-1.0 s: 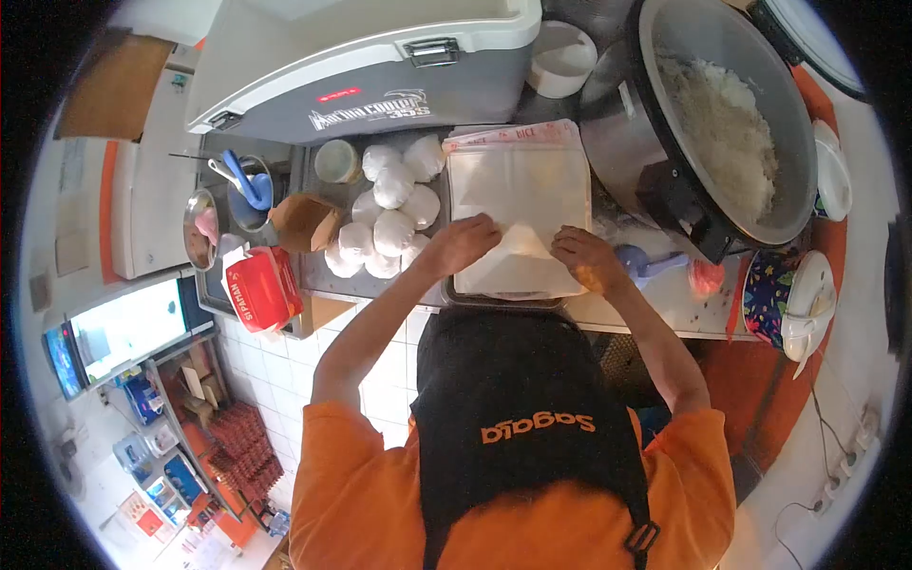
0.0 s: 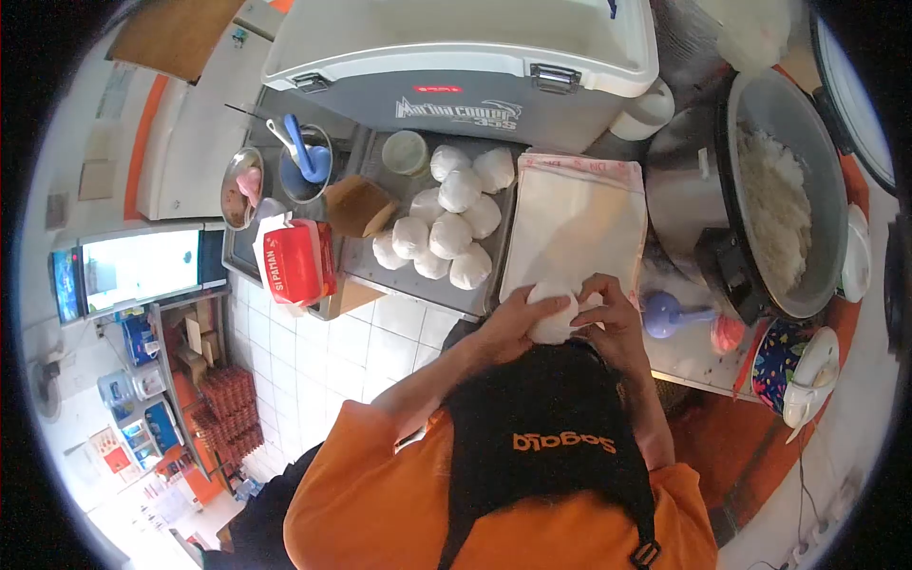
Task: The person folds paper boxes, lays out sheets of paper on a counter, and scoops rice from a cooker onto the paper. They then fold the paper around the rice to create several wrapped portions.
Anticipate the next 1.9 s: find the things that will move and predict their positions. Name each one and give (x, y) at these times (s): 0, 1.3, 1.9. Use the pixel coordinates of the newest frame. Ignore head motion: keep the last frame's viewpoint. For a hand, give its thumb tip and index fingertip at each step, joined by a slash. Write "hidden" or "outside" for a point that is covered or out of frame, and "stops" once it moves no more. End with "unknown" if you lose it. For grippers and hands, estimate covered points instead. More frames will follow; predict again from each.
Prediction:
blue plastic rice scoop: (673, 315) (825, 200) (764, 201)
left hand: (559, 294)/(567, 293) (726, 306)/(751, 262) (767, 272)/(782, 249)
right hand: (571, 326)/(577, 304) (850, 269)/(849, 242) (790, 229)/(787, 209)

